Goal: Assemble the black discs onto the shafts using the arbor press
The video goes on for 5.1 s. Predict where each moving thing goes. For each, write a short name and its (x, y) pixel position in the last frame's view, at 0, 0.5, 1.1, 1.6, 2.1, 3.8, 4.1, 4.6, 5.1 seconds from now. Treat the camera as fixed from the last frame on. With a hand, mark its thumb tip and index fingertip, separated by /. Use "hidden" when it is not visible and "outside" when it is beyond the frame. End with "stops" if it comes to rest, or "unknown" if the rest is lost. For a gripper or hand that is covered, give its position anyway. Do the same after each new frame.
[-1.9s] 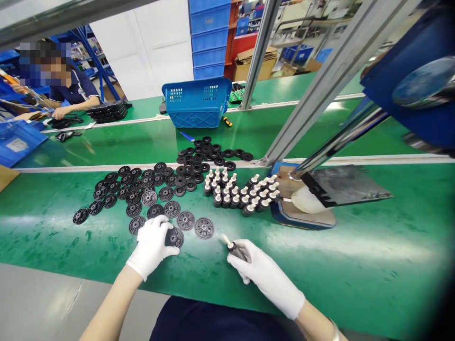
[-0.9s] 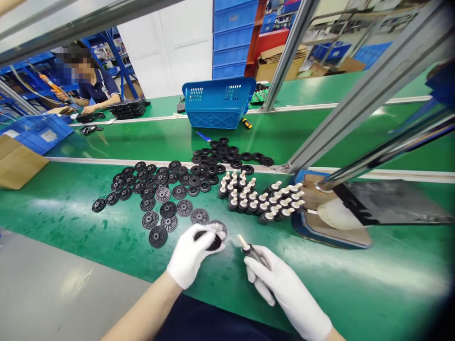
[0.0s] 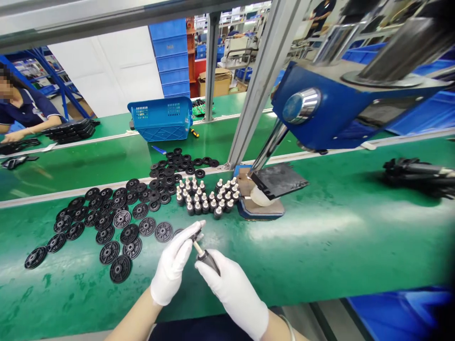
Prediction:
black shaft with white tip: (208, 260) (209, 259) (210, 252) (214, 248) (223, 232) hidden (205, 247) stops
large black disc: (196, 235) (200, 235) (205, 249) (210, 247) (223, 235) hidden (193, 238) (192, 234) (197, 233)
small black disc: (155, 206) (155, 206) (155, 206) (155, 206) (155, 206) (177, 224) (179, 224) (187, 228) (192, 228)
left hand: (189, 241)/(197, 225) (192, 244)/(199, 224) (218, 280)/(216, 233) (222, 267)/(225, 233) (145, 214)/(139, 195) (170, 212)/(183, 211) (170, 214)/(182, 208) (177, 223)/(188, 213) (186, 221)/(198, 214)
right hand: (198, 263)/(200, 267) (200, 260)/(205, 260) (201, 258)/(203, 262) (203, 250)/(199, 250) (218, 242)/(217, 248) unknown

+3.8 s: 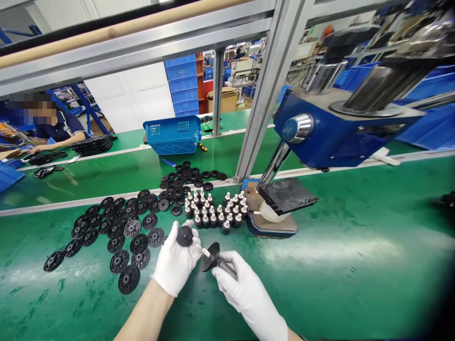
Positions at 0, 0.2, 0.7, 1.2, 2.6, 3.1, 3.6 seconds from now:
black shaft with white tip: hidden (212, 261) (210, 259) (212, 259) hidden hidden (244, 287)
large black disc: hidden (200, 251) (199, 246) (204, 245) (250, 304) (252, 300) (252, 291)
small black disc: (185, 236) (187, 235) (194, 239) (199, 239) (245, 302) (247, 297) (246, 287)
left hand: (178, 223)/(190, 222) (178, 225)/(190, 219) (185, 234)/(196, 224) (193, 232)/(205, 225) (267, 318)/(263, 289) (267, 310)/(264, 286) (268, 298)/(261, 274)

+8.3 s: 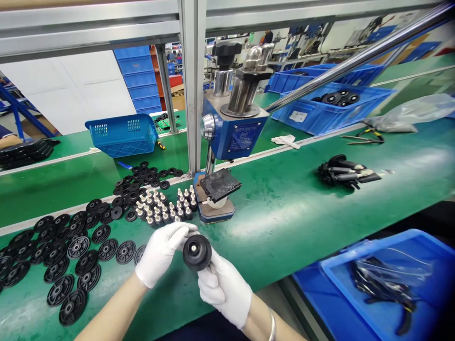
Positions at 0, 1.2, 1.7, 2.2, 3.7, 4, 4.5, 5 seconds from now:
black shaft with white tip: (179, 222) (179, 222) (179, 222) hidden hidden (163, 262) (163, 261) (165, 256)
large black disc: (141, 255) (141, 255) (141, 255) hidden (144, 246) (145, 246) (152, 256) (157, 261)

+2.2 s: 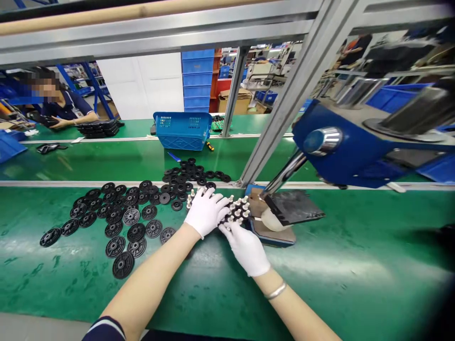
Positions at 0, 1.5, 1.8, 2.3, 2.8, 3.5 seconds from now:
black shaft with white tip: hidden hidden (210, 265) (213, 265) (218, 261) (229, 247)
large black disc: hidden (196, 242) (198, 242) (209, 257) (214, 263) (230, 248)
left hand: (229, 208)/(230, 203) (189, 230)/(196, 225) (190, 231)/(198, 224) (212, 275)/(217, 245) (221, 284)/(234, 251) (158, 224)/(156, 207)

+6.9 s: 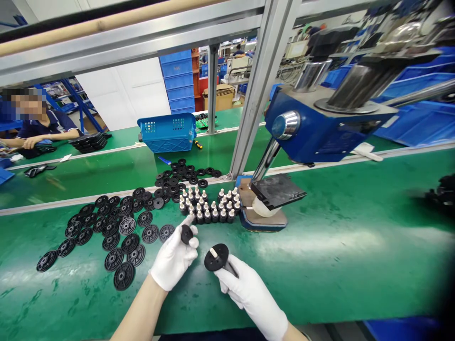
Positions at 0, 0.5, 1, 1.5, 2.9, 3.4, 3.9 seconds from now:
black shaft with white tip: (226, 264) (216, 266) (208, 258) (208, 254) hidden hidden hidden
large black disc: (216, 258) (206, 257) (198, 250) (198, 243) (231, 283) (232, 289) (232, 285)
small black disc: (187, 234) (185, 235) (186, 233) (195, 236) (228, 282) (228, 289) (228, 284)
left hand: (182, 227)/(190, 217) (180, 223)/(192, 224) (179, 222)/(190, 218) (187, 229)/(197, 220) (245, 303)/(244, 264) (245, 295)/(250, 278) (244, 289)/(245, 276)
right hand: (214, 264)/(219, 274) (205, 268)/(204, 269) (197, 260)/(200, 260) (199, 256)/(203, 252) unknown

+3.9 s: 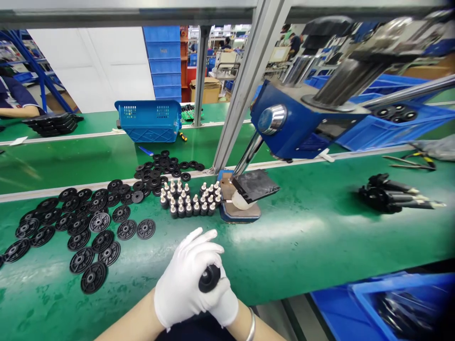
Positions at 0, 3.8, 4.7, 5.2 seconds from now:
black shaft with white tip: hidden (206, 250) (354, 226) hidden
large black disc: (209, 278) (207, 257) (340, 221) hidden
small black disc: (205, 278) (205, 251) (333, 219) hidden
left hand: (221, 280)/(222, 268) (214, 277)/(210, 235) unknown

